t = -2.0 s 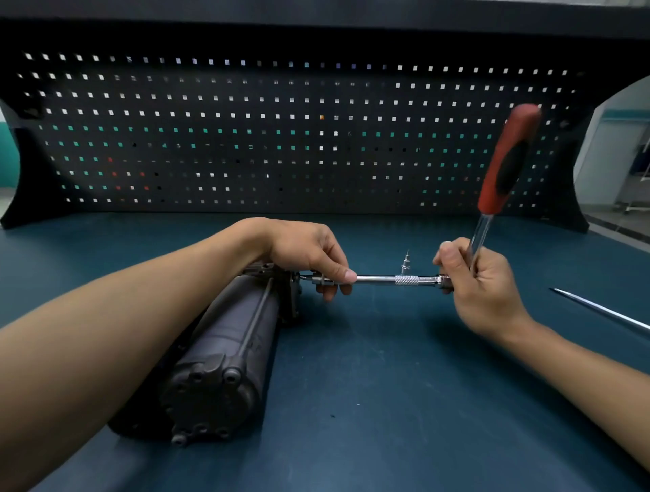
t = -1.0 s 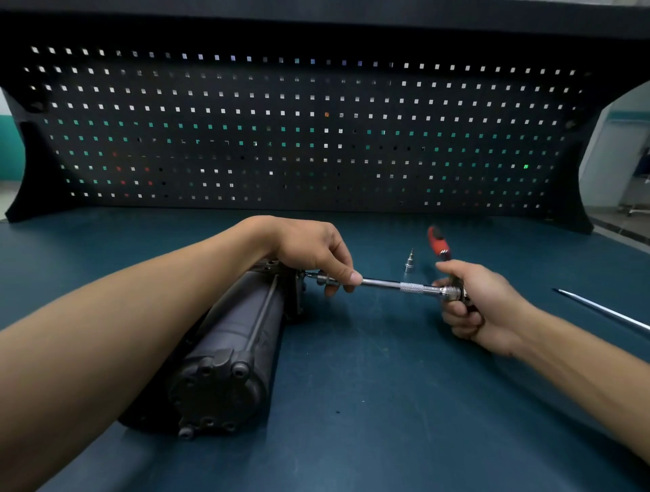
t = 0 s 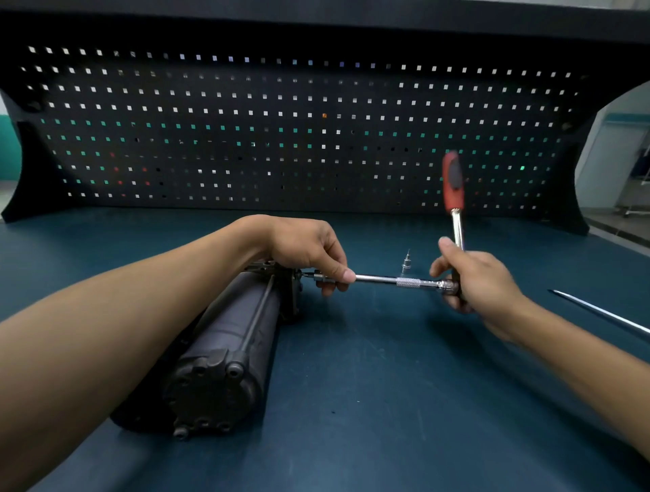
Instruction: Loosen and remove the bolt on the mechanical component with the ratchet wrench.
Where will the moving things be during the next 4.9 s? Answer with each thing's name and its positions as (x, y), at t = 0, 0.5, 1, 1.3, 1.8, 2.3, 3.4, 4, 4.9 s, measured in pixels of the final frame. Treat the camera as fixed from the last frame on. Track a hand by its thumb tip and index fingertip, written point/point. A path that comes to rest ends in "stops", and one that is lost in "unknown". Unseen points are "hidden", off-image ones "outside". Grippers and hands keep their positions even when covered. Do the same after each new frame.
right hand: (437, 237)/(434, 276) (425, 265)/(444, 291) (433, 253)/(446, 279) (436, 239)/(448, 273) (425, 275)/(447, 293) (433, 251)/(444, 277) (425, 277)/(443, 292) (444, 242)/(457, 277) (428, 253)/(443, 285)

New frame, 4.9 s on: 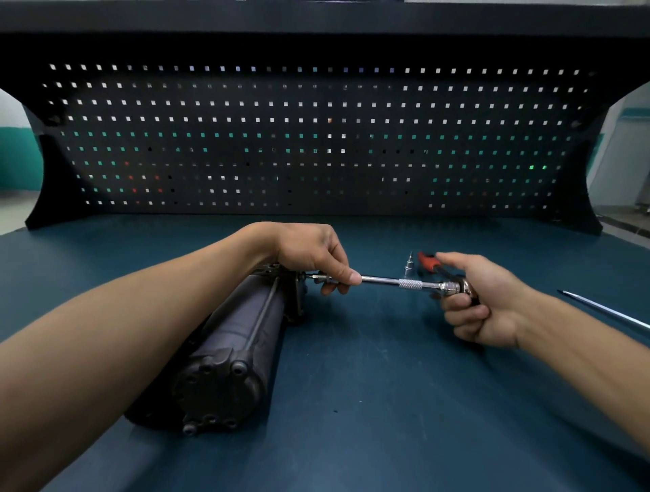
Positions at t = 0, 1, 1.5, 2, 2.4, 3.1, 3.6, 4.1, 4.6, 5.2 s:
ratchet wrench with red handle and extension bar: (451, 288) (449, 284) (450, 288) (441, 279) (439, 281) (444, 291) (442, 274) (445, 287) (442, 296) (445, 286)
right hand: (431, 255)/(445, 286) (439, 233)/(428, 281) (429, 269)/(448, 290) (425, 251)/(432, 278) (429, 240)/(422, 279) (418, 261)/(431, 287) (419, 262)/(415, 272) (433, 244)/(418, 283) (428, 258)/(432, 293) (431, 248)/(421, 283)

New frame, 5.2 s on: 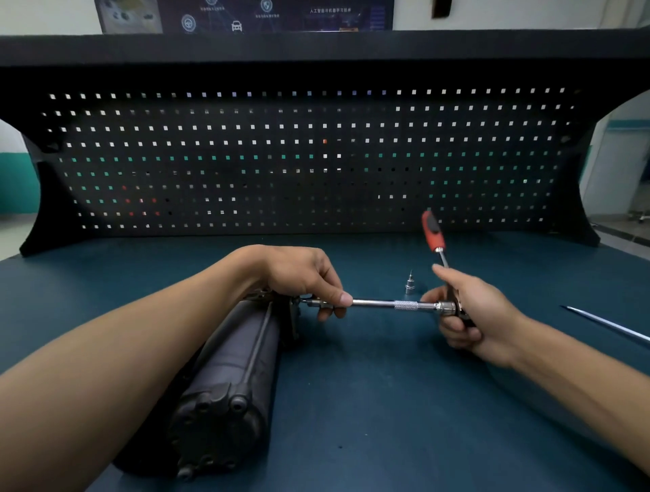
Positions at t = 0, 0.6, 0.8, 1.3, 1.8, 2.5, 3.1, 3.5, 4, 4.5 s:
ratchet wrench with red handle and extension bar: (447, 307) (442, 323) (437, 316) (441, 314) (443, 316) (453, 298) (445, 304) (439, 301) (453, 292) (447, 305)
right hand: (431, 268)/(422, 305) (419, 286)/(431, 316) (425, 290)/(431, 320) (425, 270)/(422, 309) (418, 281)/(420, 308) (421, 282)/(421, 302) (430, 260)/(423, 299) (426, 272)/(436, 305) (425, 275)/(427, 300) (431, 258)/(420, 302)

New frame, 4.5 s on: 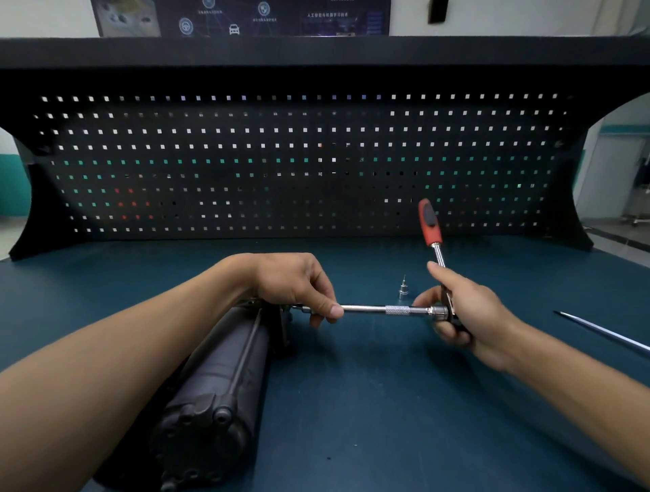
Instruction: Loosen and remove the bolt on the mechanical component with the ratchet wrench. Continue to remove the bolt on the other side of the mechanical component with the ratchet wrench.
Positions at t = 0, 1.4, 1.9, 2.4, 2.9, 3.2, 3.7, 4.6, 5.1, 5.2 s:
ratchet wrench with red handle and extension bar: (440, 311) (441, 321) (446, 317) (457, 312) (444, 334) (445, 320) (470, 307) (482, 299) (478, 306) (478, 306)
small metal bolt: hidden (284, 313) (301, 305) (310, 334) (310, 334) (310, 334) (310, 334) (359, 300) (369, 293) (368, 290)
left hand: (343, 313)/(334, 320) (285, 316)/(290, 314) (310, 302)/(306, 301) (316, 292)/(319, 292) (301, 287)/(316, 296) (295, 268)/(265, 290) (305, 321)/(301, 313) (370, 280)/(374, 283) (363, 277)/(367, 284) (336, 254)/(347, 265)
right hand: (424, 264)/(413, 308) (423, 292)/(429, 316) (430, 290)/(435, 312) (447, 285)/(451, 303) (426, 300)/(432, 332) (431, 291)/(434, 315) (464, 281)/(470, 305) (478, 277)/(488, 294) (471, 282)/(480, 300) (471, 281)/(477, 299)

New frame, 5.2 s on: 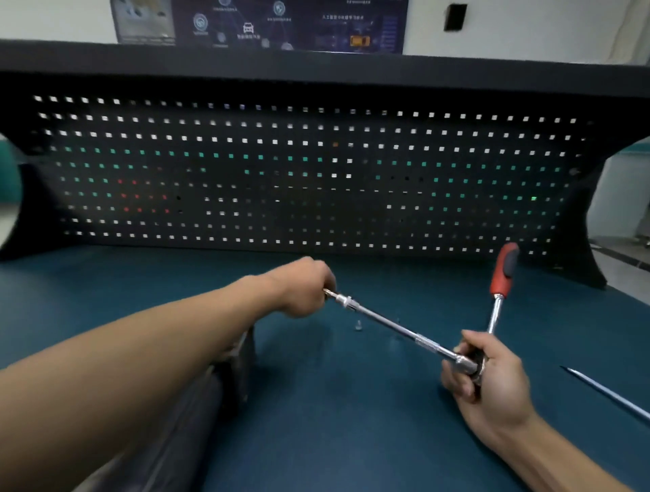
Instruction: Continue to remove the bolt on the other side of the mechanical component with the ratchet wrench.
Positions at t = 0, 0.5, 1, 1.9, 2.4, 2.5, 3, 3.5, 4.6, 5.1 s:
ratchet wrench with red handle and extension bar: (466, 365) (398, 356) (405, 362) (409, 364) (407, 368) (405, 367) (406, 373) (404, 359) (393, 368) (394, 369)
gray cylindrical mechanical component: (188, 426) (156, 441) (139, 452) (125, 457) (117, 461) stops
left hand: (317, 288)/(328, 300) (255, 286)/(256, 327) (265, 300)/(266, 342) (271, 309)/(261, 360) (271, 315)/(260, 361) (269, 316)/(258, 361) (283, 359)/(257, 365) (280, 357)/(256, 363) (278, 349)/(261, 362) (276, 350)/(260, 364)
right hand: (461, 333)/(465, 358) (390, 326)/(391, 349) (394, 330)/(396, 357) (400, 330)/(399, 359) (396, 336)/(397, 363) (395, 335)/(396, 364) (392, 327)/(404, 369) (388, 327)/(415, 365) (376, 318)/(387, 369) (380, 333)/(395, 369)

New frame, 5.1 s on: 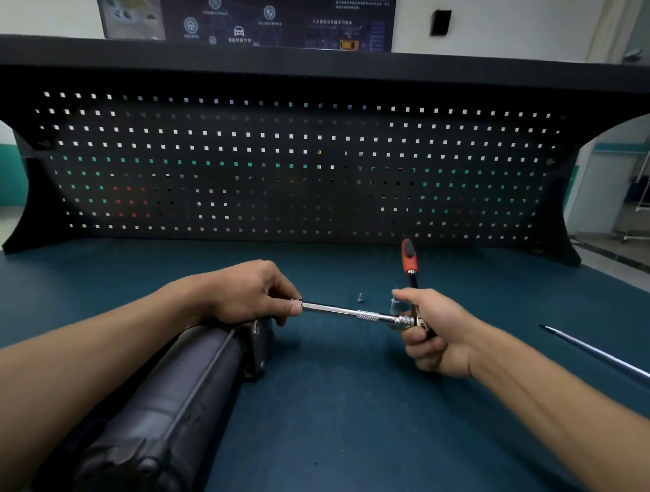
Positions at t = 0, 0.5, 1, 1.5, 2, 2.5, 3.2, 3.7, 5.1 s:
ratchet wrench with red handle and extension bar: (404, 322) (404, 326) (406, 322) (404, 324) (404, 325) (404, 323) (404, 311) (399, 319) (405, 307)
small chrome socket bit: (395, 302) (395, 302) (395, 302) (395, 302) (388, 298) (371, 310) stops
left hand: (302, 306)/(288, 319) (305, 304)/(293, 320) (305, 301)/(296, 316) (303, 303)/(294, 315) (302, 304)/(295, 317) (306, 302)/(297, 318) (304, 304)/(299, 317) (302, 306)/(287, 323) (285, 310)/(305, 301)
right hand: (390, 294)/(405, 321) (387, 298)/(401, 319) (382, 316)/(388, 322) (393, 282)/(388, 321) (395, 293)/(405, 322) (386, 284)/(395, 317) (379, 310)/(378, 308) (372, 307)/(385, 331) (375, 300)/(381, 308)

